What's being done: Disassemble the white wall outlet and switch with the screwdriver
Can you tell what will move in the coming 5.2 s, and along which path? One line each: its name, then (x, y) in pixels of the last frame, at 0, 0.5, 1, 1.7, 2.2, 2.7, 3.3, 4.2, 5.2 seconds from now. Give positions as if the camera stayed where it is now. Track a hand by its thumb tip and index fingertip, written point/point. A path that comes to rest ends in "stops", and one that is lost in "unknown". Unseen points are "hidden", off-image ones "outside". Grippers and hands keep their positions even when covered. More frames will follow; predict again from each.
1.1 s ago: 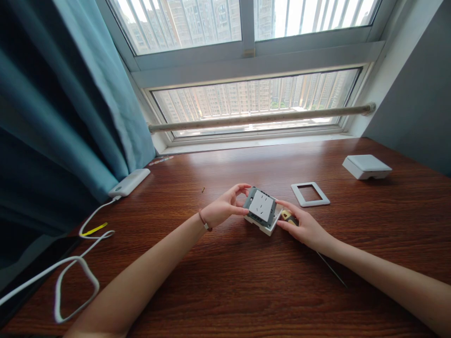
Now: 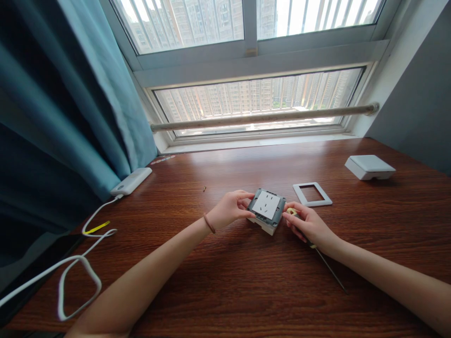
yellow and black screwdriver: (305, 235) (305, 237) (309, 236) (311, 200) (293, 181) (275, 167) (265, 175) (274, 180) (270, 177)
left hand: (257, 218)/(259, 198) (255, 215)/(259, 200) (261, 224)/(261, 206) (270, 233)/(268, 194) (272, 220)/(266, 188) (283, 176)/(284, 168) (272, 181)/(272, 176) (282, 188)/(280, 172) (281, 187)/(275, 176)
right hand: (284, 214)/(284, 214) (281, 218)/(283, 219) (285, 213)/(289, 215) (305, 183)/(301, 171) (290, 161)/(289, 155) (289, 191)/(284, 170) (288, 232)/(287, 188) (287, 232)/(285, 188) (286, 228)/(286, 192)

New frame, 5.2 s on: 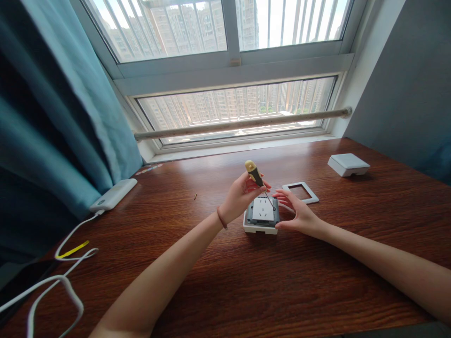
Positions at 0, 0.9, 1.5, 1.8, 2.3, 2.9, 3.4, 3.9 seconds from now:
left hand: (269, 189)/(263, 179) (270, 189)/(264, 174) (270, 189)/(262, 177) (267, 186)/(258, 170) stops

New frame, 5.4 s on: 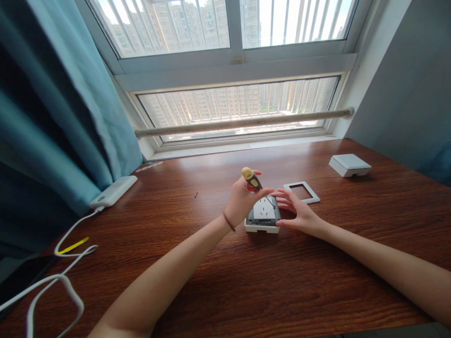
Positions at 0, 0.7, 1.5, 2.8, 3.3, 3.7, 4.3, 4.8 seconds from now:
grey and white socket module: (264, 209) (264, 209) (264, 209) (263, 208) (263, 208) (263, 206) (263, 201) (249, 201)
yellow and black screwdriver: (257, 184) (257, 180) (259, 180) (232, 218) (232, 219) (232, 219) (232, 218) (224, 214)
left hand: (273, 190)/(263, 176) (270, 188)/(261, 172) (269, 187)/(257, 172) (246, 208)/(239, 213) (247, 209)/(242, 211) (247, 208)/(248, 206) (244, 205)/(243, 217) (238, 204)/(228, 222)
right hand: (279, 227)/(277, 192) (278, 226)/(277, 192) (278, 225)/(277, 192) (278, 223)/(274, 210) (277, 223)/(273, 194) (278, 225)/(276, 190) (278, 216)/(275, 187) (267, 204)/(261, 197)

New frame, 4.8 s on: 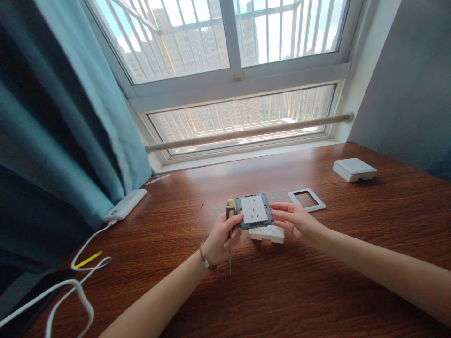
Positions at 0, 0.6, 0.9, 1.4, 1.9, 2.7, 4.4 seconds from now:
grey and white socket module: (254, 210) (261, 218) (262, 217) (265, 220) (265, 220) (315, 222) (318, 226)
white open mounting box: (267, 231) (267, 231) (267, 231) (267, 231) (267, 231) (267, 231) (220, 173)
yellow and black screwdriver: (230, 224) (238, 230) (238, 231) (239, 232) (238, 231) (260, 244) (238, 246)
left hand: (243, 214)/(234, 232) (252, 223)/(249, 232) (252, 221)/(247, 230) (256, 225)/(250, 235) (252, 224)/(245, 237) (259, 249)/(263, 239) (209, 180)/(214, 187)
right hand: (272, 212)/(266, 205) (275, 218)/(274, 207) (276, 217)/(273, 201) (276, 217)/(276, 215) (278, 206)/(282, 215) (318, 209)/(326, 216) (252, 271)/(265, 275)

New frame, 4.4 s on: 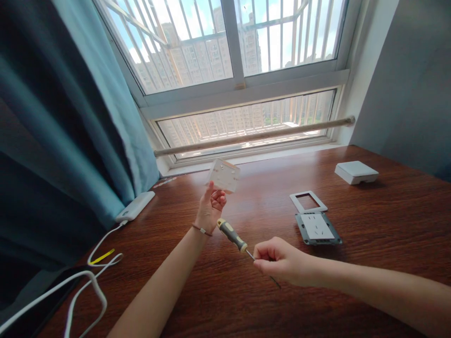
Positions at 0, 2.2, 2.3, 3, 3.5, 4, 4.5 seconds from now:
white open mounting box: (224, 176) (168, 201) stops
yellow and black screwdriver: (240, 244) (275, 209) (278, 209) (280, 207) (268, 221) stops
left hand: (214, 182)/(218, 189) (271, 233)/(273, 232) (269, 232)/(272, 231) (235, 201)/(234, 200) (211, 206)/(209, 206) (210, 204)/(208, 206) (218, 202)/(216, 206)
right hand: (254, 267)/(266, 272) (267, 218)/(271, 225) (267, 218)/(270, 224) (273, 217)/(270, 220) (264, 231)/(261, 238) (263, 232)/(261, 241) (263, 232)/(263, 242)

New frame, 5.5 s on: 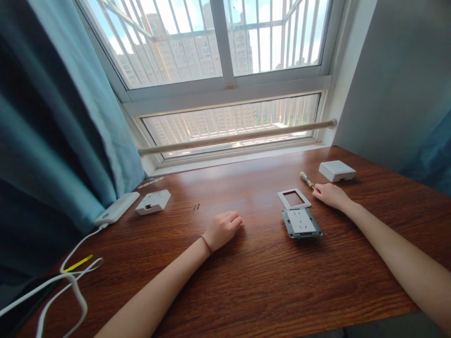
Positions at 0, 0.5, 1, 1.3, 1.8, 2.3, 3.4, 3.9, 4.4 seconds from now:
grey and white socket module: (301, 222) (301, 222) (301, 222) (301, 222) (301, 222) (292, 217) (263, 215) stops
white faceplate frame: (294, 199) (294, 199) (294, 199) (294, 199) (292, 198) (291, 182) (264, 210) (264, 212) (265, 214)
left hand: (240, 222)/(237, 226) (240, 224)/(238, 226) (241, 223)/(239, 227) (242, 224)/(239, 227) (286, 250)/(280, 210) (293, 237)/(283, 205) (268, 235)/(251, 197) (267, 238)/(254, 200) unknown
right hand: (314, 191)/(318, 195) (314, 193)/(320, 198) (314, 193)/(323, 197) (309, 194)/(311, 193) (303, 205)/(302, 205) (297, 193)/(298, 192) (278, 222)/(275, 220) (277, 224)/(274, 222) (278, 215)/(279, 212)

